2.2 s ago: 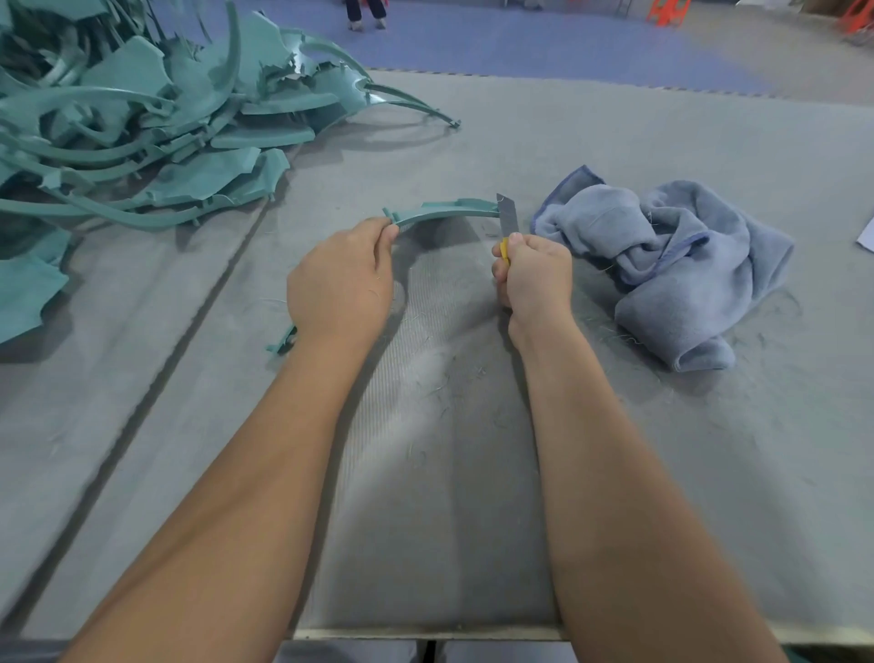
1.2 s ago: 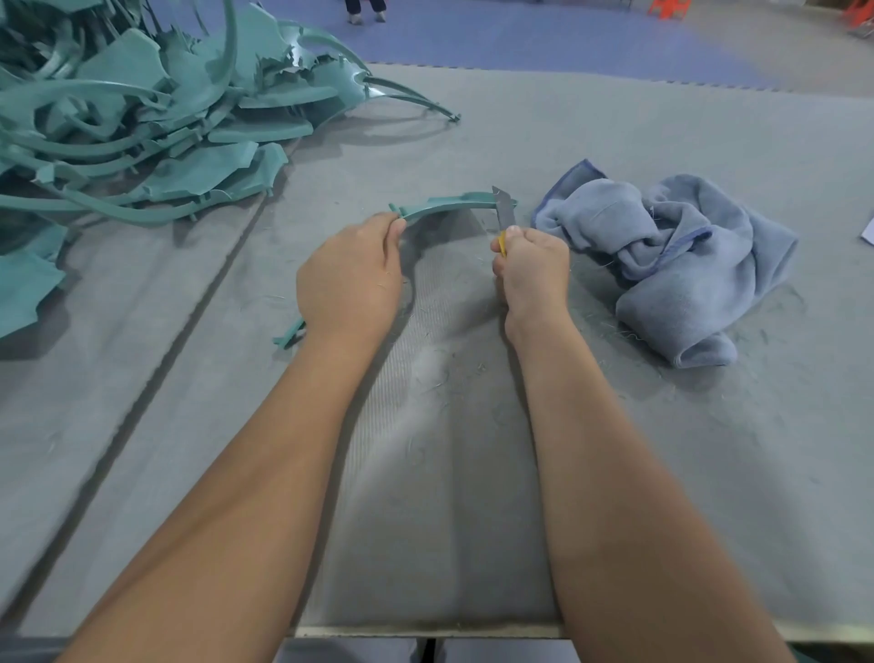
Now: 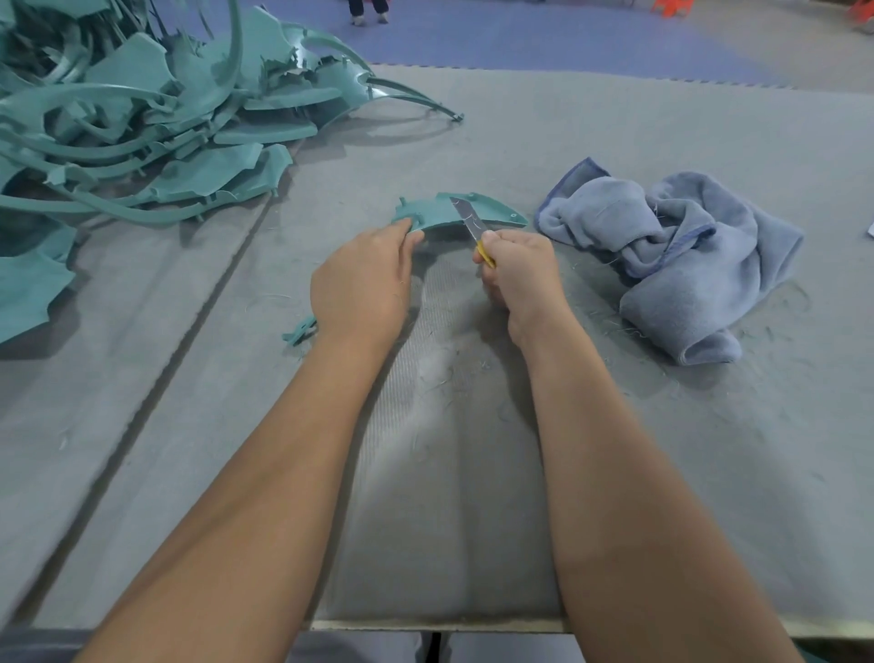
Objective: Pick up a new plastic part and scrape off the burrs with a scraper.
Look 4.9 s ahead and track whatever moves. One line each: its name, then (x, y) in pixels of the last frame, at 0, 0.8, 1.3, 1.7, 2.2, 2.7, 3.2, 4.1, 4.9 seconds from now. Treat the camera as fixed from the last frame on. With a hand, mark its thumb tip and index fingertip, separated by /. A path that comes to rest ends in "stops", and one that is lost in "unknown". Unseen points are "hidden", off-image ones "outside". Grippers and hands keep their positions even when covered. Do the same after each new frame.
teal plastic panel with curved arm: (440, 211) (442, 211) (445, 206) (437, 210) (467, 167) (442, 152) (451, 151) (413, 229) (448, 214)
yellow-handled scraper knife: (479, 239) (493, 233) (454, 247) (470, 232) (558, 209) (512, 198) (532, 195) (490, 223) (539, 208)
left hand: (411, 224)/(402, 233) (425, 232)/(401, 256) (420, 230)/(397, 254) (421, 230)/(396, 253) (406, 208)/(392, 203) (442, 233)/(364, 180) (395, 210)/(372, 166) (365, 235)/(342, 194) (397, 236)/(370, 202)
right hand: (483, 237)/(477, 262) (496, 238)/(488, 257) (462, 243)/(453, 275) (476, 235)/(467, 255) (535, 205)/(540, 220) (484, 203)/(495, 221) (503, 200)/(515, 221) (485, 230)/(474, 243) (497, 237)/(534, 244)

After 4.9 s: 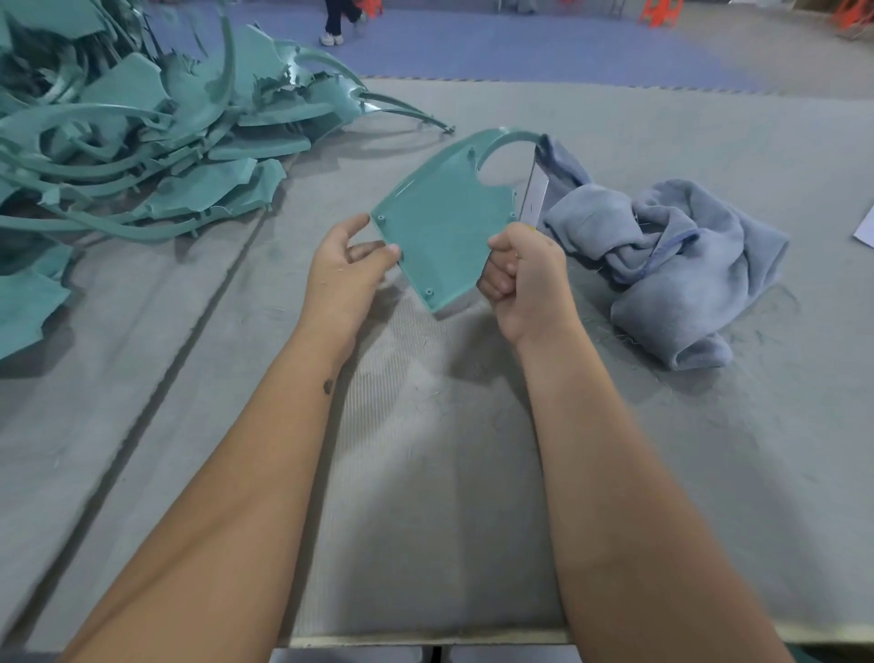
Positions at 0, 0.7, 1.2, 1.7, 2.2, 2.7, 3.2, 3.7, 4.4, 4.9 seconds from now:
teal plastic panel with curved arm: (440, 226) (435, 234) (402, 218) (416, 228) (404, 187) (408, 185) (410, 185) (407, 204) (403, 217) (391, 219)
yellow-handled scraper knife: (529, 219) (546, 219) (491, 217) (414, 266) (414, 279) (413, 270) (423, 266) (504, 223) (499, 227) (437, 258)
left hand: (390, 248)/(363, 215) (372, 257)/(395, 263) (399, 256)/(397, 234) (389, 260)/(407, 246) (390, 242)/(385, 234) (389, 239)/(393, 227) (395, 240)/(402, 225) (388, 247)/(395, 228) (374, 241)/(382, 222) (366, 247)/(373, 224)
right hand: (488, 247)/(525, 254) (551, 210)/(512, 224) (496, 198)/(458, 233) (416, 254)/(415, 273) (416, 269)/(418, 289) (421, 257)/(419, 290) (431, 254)/(430, 287) (488, 228)/(481, 246) (500, 226)/(494, 246) (444, 255)/(447, 278)

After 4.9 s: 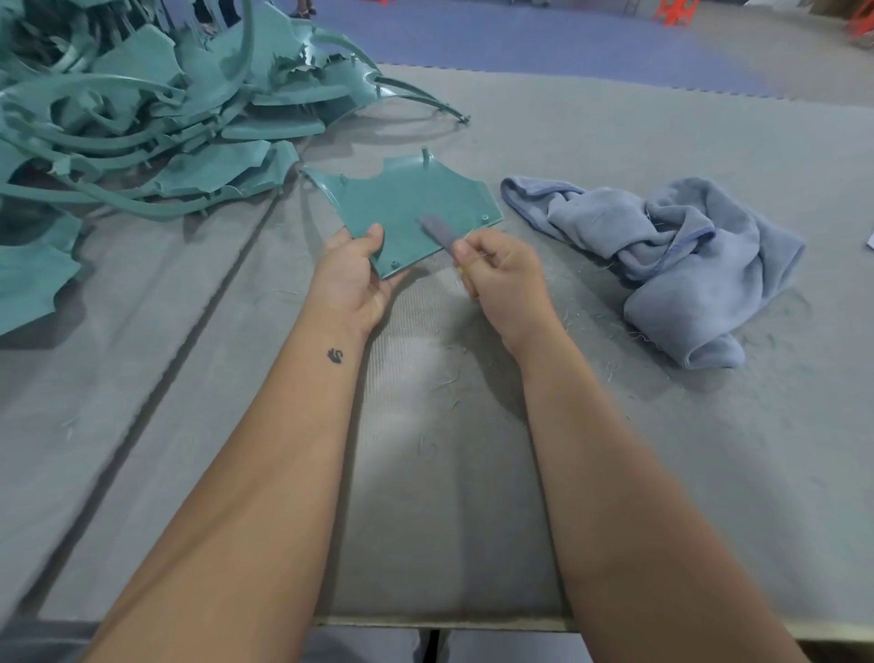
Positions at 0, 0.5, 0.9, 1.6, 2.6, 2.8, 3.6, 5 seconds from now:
teal plastic panel with curved arm: (407, 205) (402, 199) (398, 201) (396, 198) (412, 164) (401, 163) (400, 191) (406, 197)
yellow-handled scraper knife: (453, 246) (456, 246) (476, 241) (446, 255) (523, 216) (536, 213) (491, 216) (474, 224)
left hand: (381, 232)/(389, 209) (376, 227)/(379, 201) (368, 227)/(371, 202) (367, 227)/(371, 199) (389, 206)/(390, 170) (382, 205)/(379, 169) (371, 221)/(377, 199) (376, 227)/(383, 204)
right hand: (460, 243)/(463, 266) (464, 242)/(463, 265) (475, 244)/(475, 268) (452, 255)/(456, 276) (475, 222)/(485, 226) (487, 215)/(498, 221) (495, 212)/(477, 252) (478, 221)/(478, 267)

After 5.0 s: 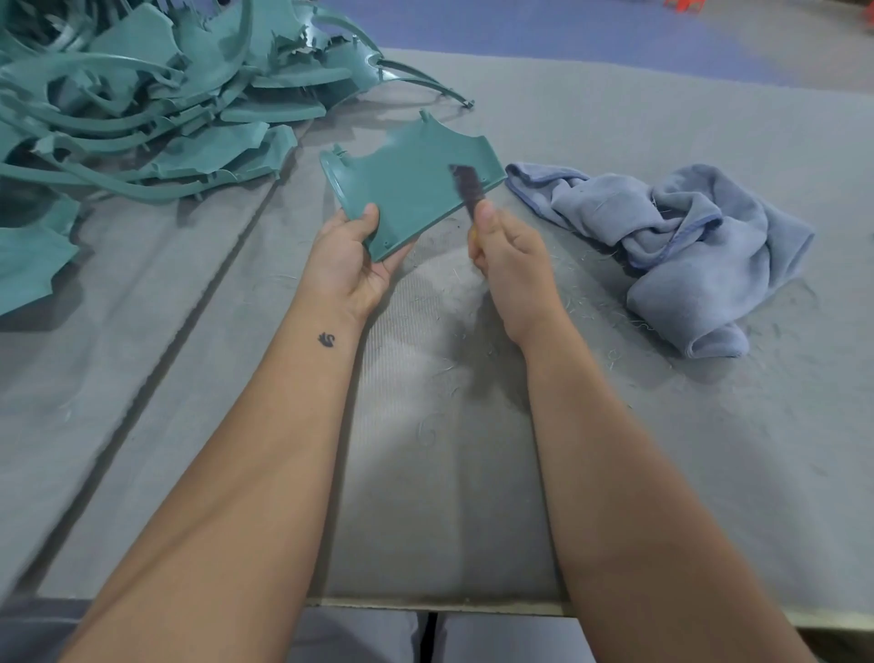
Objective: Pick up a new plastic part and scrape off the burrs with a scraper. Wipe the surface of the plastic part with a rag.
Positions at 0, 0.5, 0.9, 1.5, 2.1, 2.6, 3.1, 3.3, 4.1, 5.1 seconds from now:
teal plastic panel with curved arm: (407, 180) (400, 182) (399, 177) (403, 150) (414, 160) (407, 147) (408, 168) (403, 171) (472, 209) (411, 230)
yellow-handled scraper knife: (475, 208) (468, 209) (437, 232) (464, 259) stops
blue-grey rag: (683, 245) (683, 245) (683, 245) (683, 245) (683, 245) (683, 245) (688, 238) (672, 248) (638, 253) (601, 267)
left hand: (377, 211)/(384, 188) (370, 214)/(378, 190) (369, 213)/(378, 187) (375, 192)/(372, 155) (386, 194)/(385, 161) (381, 185)/(376, 148) (380, 199)/(378, 162) (375, 201)/(372, 166) (436, 219)/(447, 197) (403, 218)/(413, 194)
right hand: (480, 205)/(479, 253) (472, 212)/(476, 258) (441, 229)/(460, 274) (478, 241)/(470, 219) (457, 218)/(456, 242) (603, 184)/(581, 196) (583, 188)/(575, 201) (549, 209)/(564, 247) (673, 185)/(678, 114) (444, 226)/(439, 190)

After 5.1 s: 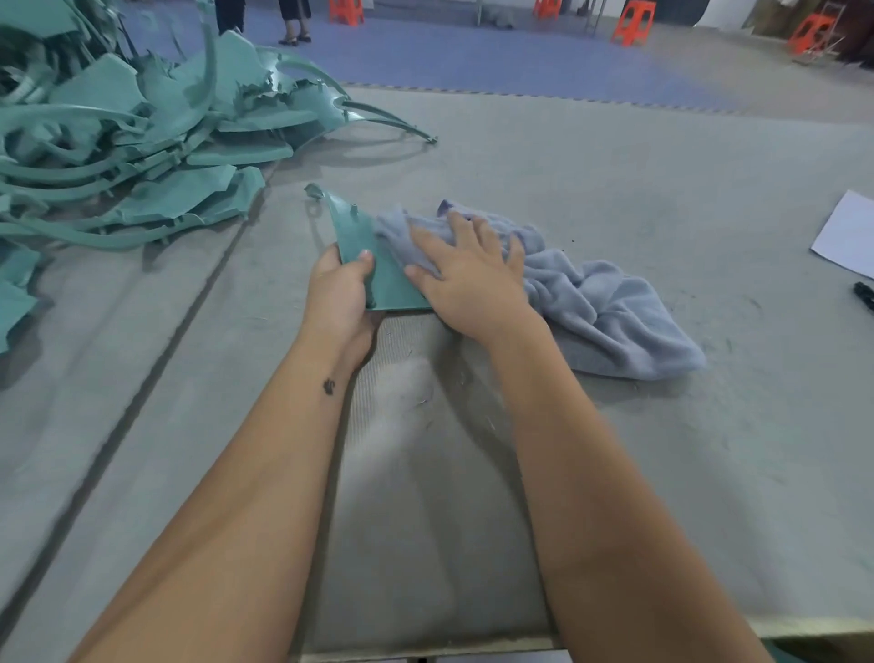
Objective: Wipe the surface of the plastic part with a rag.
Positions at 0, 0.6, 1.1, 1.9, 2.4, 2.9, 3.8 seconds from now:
teal plastic panel with curved arm: (380, 267) (379, 264) (368, 244) (422, 251) (413, 264) stops
blue-grey rag: (563, 294) (561, 290) (542, 274) (550, 287) (554, 293) (580, 227) (558, 276)
left hand: (371, 255)/(380, 232) (368, 258)/(372, 237) (330, 244)/(329, 222) (381, 244)/(395, 217) (375, 255)/(387, 233) stops
right hand: (411, 261)/(405, 227) (428, 291)/(417, 242) (556, 214)/(553, 256) (531, 311)/(573, 307) (600, 214)/(592, 253) (674, 174)/(670, 199) (606, 270)/(593, 272)

